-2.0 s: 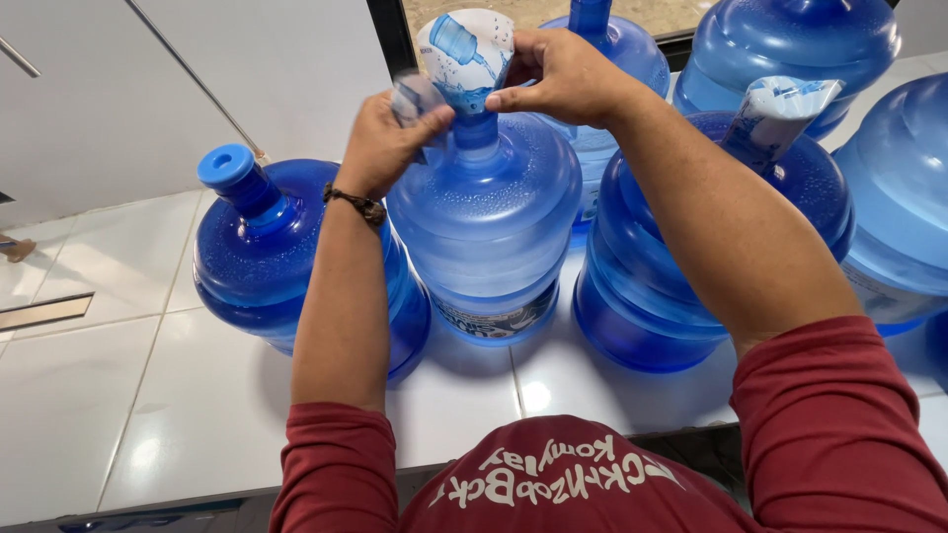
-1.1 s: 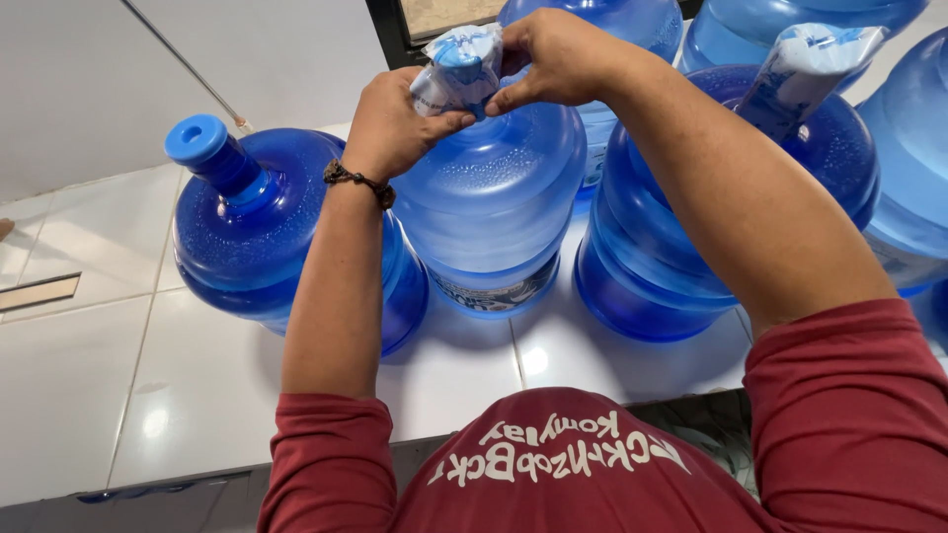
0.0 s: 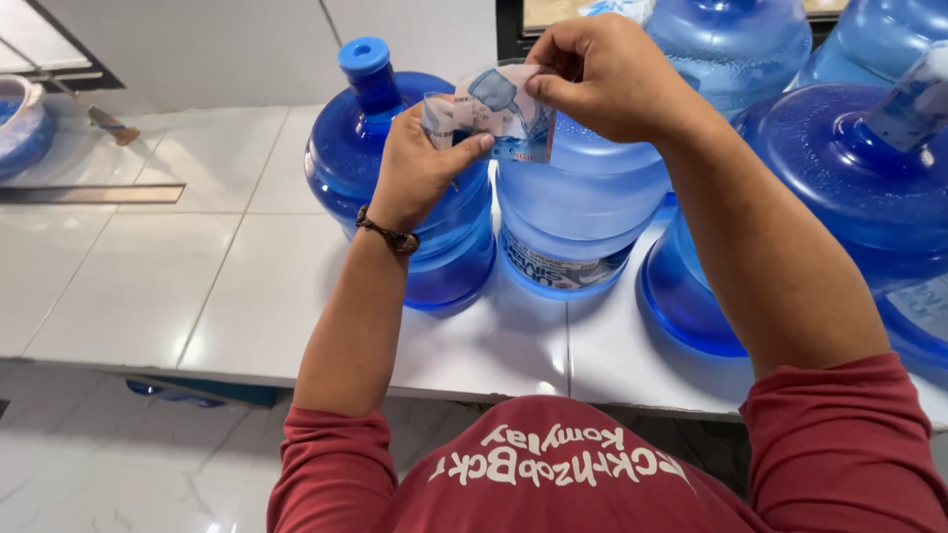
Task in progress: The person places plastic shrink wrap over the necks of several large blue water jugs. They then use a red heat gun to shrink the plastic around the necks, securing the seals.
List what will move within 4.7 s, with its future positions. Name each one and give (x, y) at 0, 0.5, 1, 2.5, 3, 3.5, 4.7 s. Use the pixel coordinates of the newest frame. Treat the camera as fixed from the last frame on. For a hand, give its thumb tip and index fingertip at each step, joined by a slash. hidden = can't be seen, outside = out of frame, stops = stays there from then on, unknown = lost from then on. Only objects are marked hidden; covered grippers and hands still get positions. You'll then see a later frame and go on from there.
white and blue shrink sleeve: (508, 113) (434, 77) outside (358, 26) (353, 33) (351, 24) (345, 42)
white and blue shrink sleeve: (447, 118) (370, 97) (285, 2) (310, 37) (311, 54) (286, 44) (293, 60)
left hand: (496, 137)/(484, 120) (429, 93)/(413, 85) (352, 29)/outside (345, 43)/outside (340, 69)/(325, 28) (313, 39)/(307, 9) (335, 81)/(331, 70)
right hand: (531, 82)/(533, 86) (448, 139)/(458, 94) (348, 16)/(362, 16) (386, 44)/(396, 34) (375, 48)/(384, 37) (370, 62)/(369, 51) (349, 82)/(367, 66)

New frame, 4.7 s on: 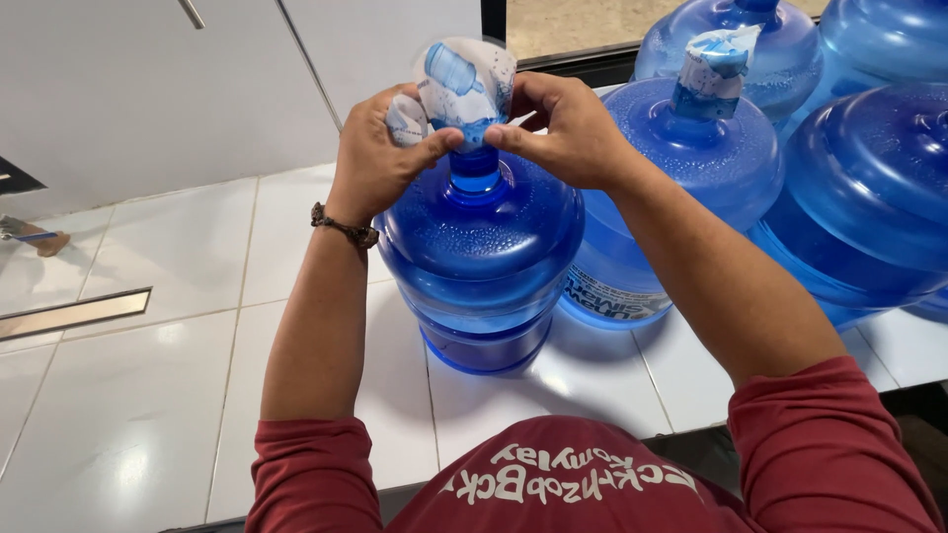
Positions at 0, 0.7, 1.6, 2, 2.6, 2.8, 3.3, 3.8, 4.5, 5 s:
white and blue shrink sleeve: (467, 92) (469, 139) (452, 125) stops
white and blue shrink sleeve: (406, 120) (429, 160) (658, 271) (890, 231) outside outside outside outside outside outside
left hand: (466, 136)/(445, 125) (478, 178)/(458, 143) (688, 290)/(678, 212) (853, 245)/(834, 167) outside outside outside outside outside outside
right hand: (483, 136)/(487, 115) (482, 182)/(490, 147) (673, 258)/(671, 238) outside outside outside outside outside outside outside

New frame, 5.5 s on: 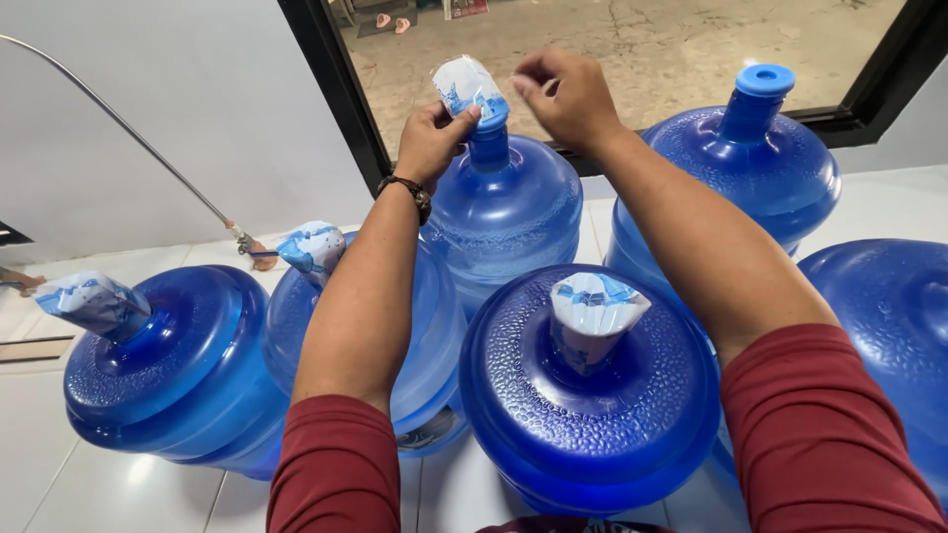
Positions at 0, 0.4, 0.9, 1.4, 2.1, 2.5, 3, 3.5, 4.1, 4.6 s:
white and blue shrink sleeve: (468, 90) (470, 95) (473, 93) (480, 107) (484, 100) (486, 106) (478, 92) (474, 88) stops
left hand: (477, 110)/(478, 110) (485, 116)/(481, 106) (492, 123)/(486, 110) (497, 145)/(485, 111) (498, 137)/(488, 115) (495, 141)/(485, 109) (491, 125)/(489, 111) (488, 125)/(483, 115) (468, 111)/(474, 121) (475, 112)/(468, 132)
right hand: (516, 80)/(515, 78) (499, 119)/(490, 106) (499, 116)/(496, 114) (500, 132)/(494, 115) (511, 115)/(511, 114) (510, 101)/(507, 104) (511, 85)/(514, 98) (501, 71)/(502, 81) (501, 77)/(499, 85) (514, 91)/(507, 94)

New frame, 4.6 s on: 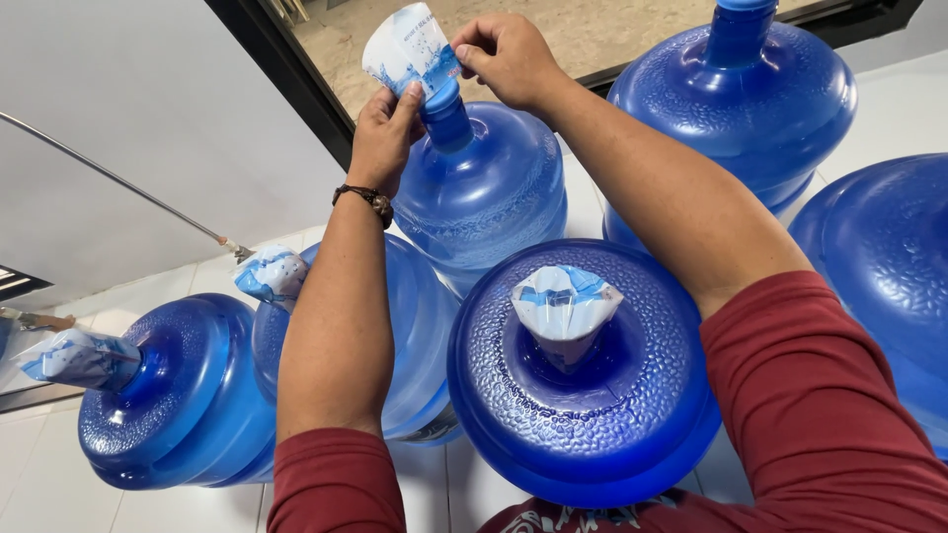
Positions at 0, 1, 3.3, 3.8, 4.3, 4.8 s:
white and blue shrink sleeve: (410, 53) (433, 81) hidden hidden hidden hidden
left hand: (417, 83)/(415, 106) (450, 124)/(436, 96) unknown
right hand: (457, 50)/(451, 54) (467, 85)/(464, 87) outside outside outside outside

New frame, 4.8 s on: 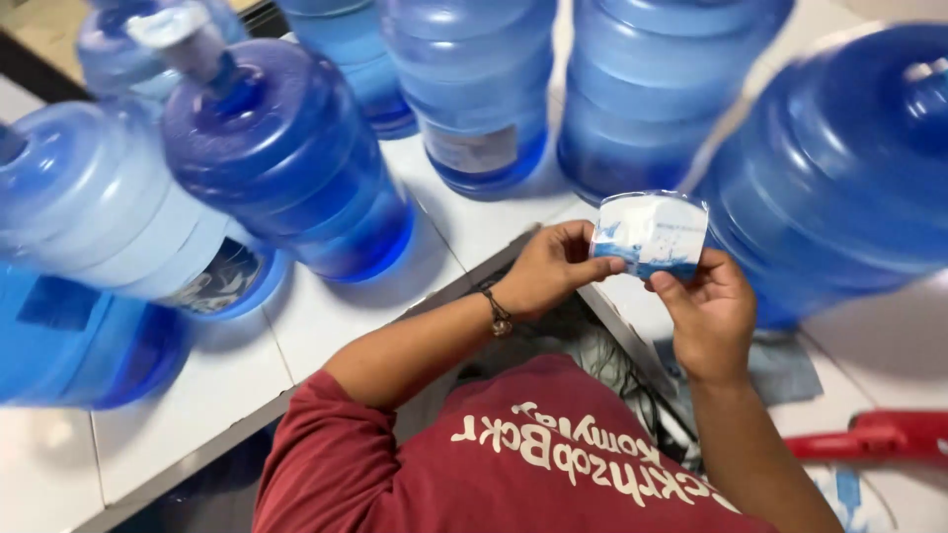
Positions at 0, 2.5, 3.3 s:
white and blue shrink sleeve: (649, 235) outside outside
left hand: (629, 267)/(612, 258) outside outside
right hand: (657, 272)/(677, 261) outside outside

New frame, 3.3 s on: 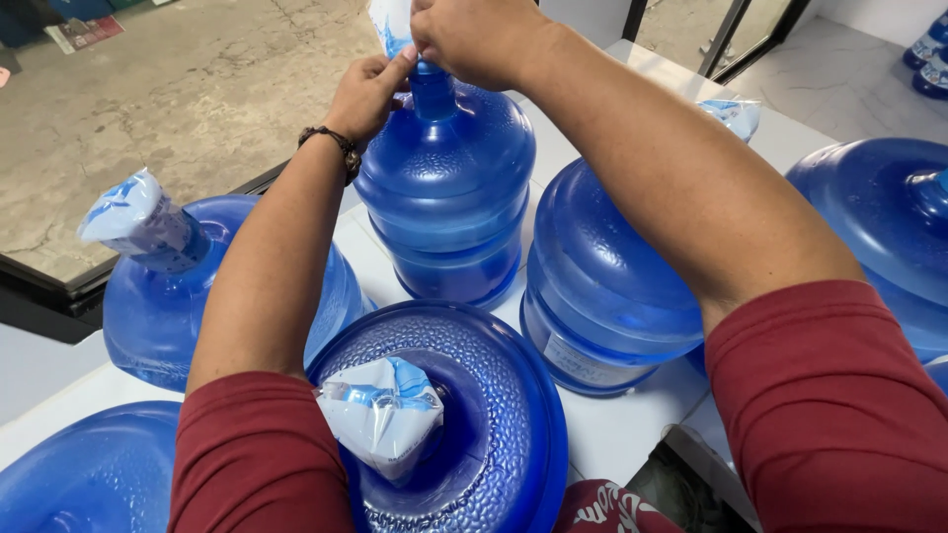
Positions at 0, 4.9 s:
left hand: (415, 48)/(416, 86) outside
right hand: (418, 47)/(435, 47) outside

